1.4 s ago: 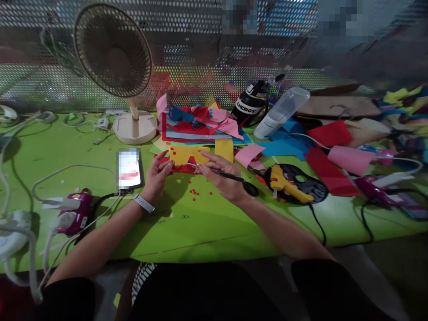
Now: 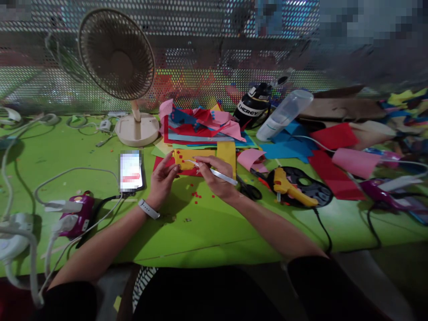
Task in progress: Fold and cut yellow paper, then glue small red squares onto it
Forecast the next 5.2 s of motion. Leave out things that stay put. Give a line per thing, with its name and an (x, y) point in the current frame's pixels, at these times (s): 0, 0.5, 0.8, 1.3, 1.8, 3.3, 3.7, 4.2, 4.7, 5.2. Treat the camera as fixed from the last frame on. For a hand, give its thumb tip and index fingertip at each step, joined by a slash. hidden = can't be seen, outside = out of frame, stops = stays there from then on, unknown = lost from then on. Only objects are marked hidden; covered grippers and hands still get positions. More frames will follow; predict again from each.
left hand: (180, 168)/(174, 152) (180, 168)/(173, 152) (180, 168)/(173, 152) (181, 168)/(176, 154) (181, 170)/(181, 163) stops

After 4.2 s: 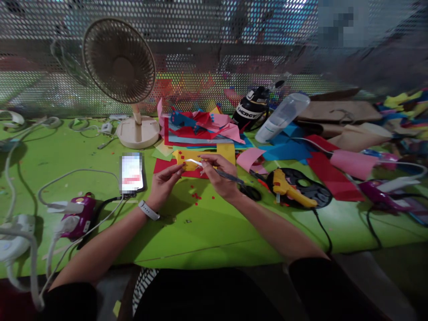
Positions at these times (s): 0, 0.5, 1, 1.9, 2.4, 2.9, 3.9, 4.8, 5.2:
yellow paper glasses cutout: (194, 158) (194, 157) (194, 158) (196, 162) (195, 158) (196, 159) (197, 161) (196, 165) (198, 166)
metal tweezers: (215, 170) (214, 171) (214, 171) (217, 175) (211, 175) (213, 175) (212, 180) (214, 176) (205, 166)
left hand: (183, 173)/(183, 165) (183, 173)/(183, 165) (183, 173)/(182, 167) (185, 174)/(177, 158) (183, 174)/(177, 168) (185, 176)/(179, 172) stops
right hand: (202, 162)/(199, 158) (200, 163)/(198, 158) (200, 165)/(198, 157) (203, 166)/(201, 160) (200, 167)/(200, 162) (199, 168)/(199, 164) (198, 173)/(196, 167) (203, 173)/(200, 163) (190, 163)/(186, 160)

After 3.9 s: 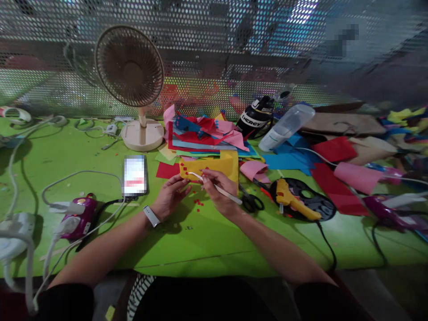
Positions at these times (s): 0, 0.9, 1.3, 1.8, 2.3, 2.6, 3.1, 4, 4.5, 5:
yellow paper glasses cutout: (202, 167) (201, 171) (202, 172) (200, 175) (201, 176) (200, 177) (200, 177) (193, 172) (187, 169) (183, 175)
metal tweezers: (216, 187) (219, 183) (210, 172) (209, 173) (211, 172) (209, 174) (211, 173) (223, 169) (220, 177) (224, 175)
left hand: (189, 182)/(183, 177) (188, 178)/(183, 178) (189, 180)/(185, 178) (188, 179)/(186, 178) (185, 176)/(183, 177) (189, 179)/(186, 180) (190, 179)/(187, 178) (188, 179)/(184, 172) (180, 171)/(174, 170) (191, 179)/(186, 175)
right hand: (203, 179)/(200, 172) (208, 179)/(205, 169) (194, 169)/(190, 165) (194, 169)/(190, 168) (195, 169)/(191, 168) (194, 171)/(190, 170) (195, 169)/(191, 168) (206, 168)/(204, 159) (203, 174)/(201, 162) (210, 166)/(205, 154)

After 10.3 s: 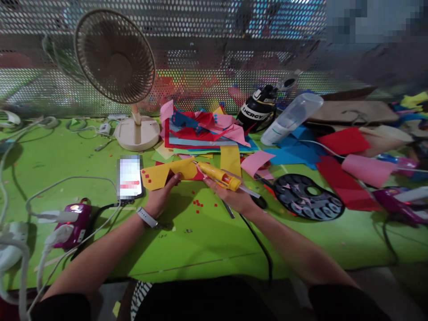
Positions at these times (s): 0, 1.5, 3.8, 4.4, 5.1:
yellow hot glue gun: (220, 177) (218, 178) (243, 167) (273, 186) (305, 205)
left hand: (179, 176)/(176, 179) (177, 175)/(174, 176) (177, 175)/(173, 173) stops
right hand: (205, 181)/(206, 178) (204, 184)/(204, 182) (223, 174)/(227, 173) unknown

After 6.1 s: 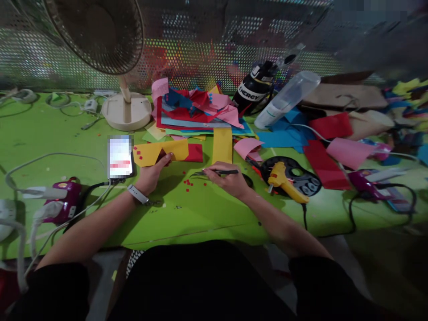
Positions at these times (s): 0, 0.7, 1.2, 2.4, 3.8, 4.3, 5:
metal tweezers: (217, 172) (214, 177) (213, 180) (229, 158) (224, 148) (225, 147) (228, 152)
small red paper square: hidden (188, 180) (188, 180) (189, 152) (187, 142) (189, 143) (190, 145)
left hand: (170, 156)/(166, 154) (170, 157)/(166, 154) (171, 157)/(168, 154) (173, 158)/(170, 162) stops
right hand: (205, 173)/(204, 175) (202, 180)/(198, 178) (202, 182)/(197, 181) (212, 159)/(208, 155) (204, 149)/(206, 140) (204, 149)/(205, 145) (209, 148)/(210, 141)

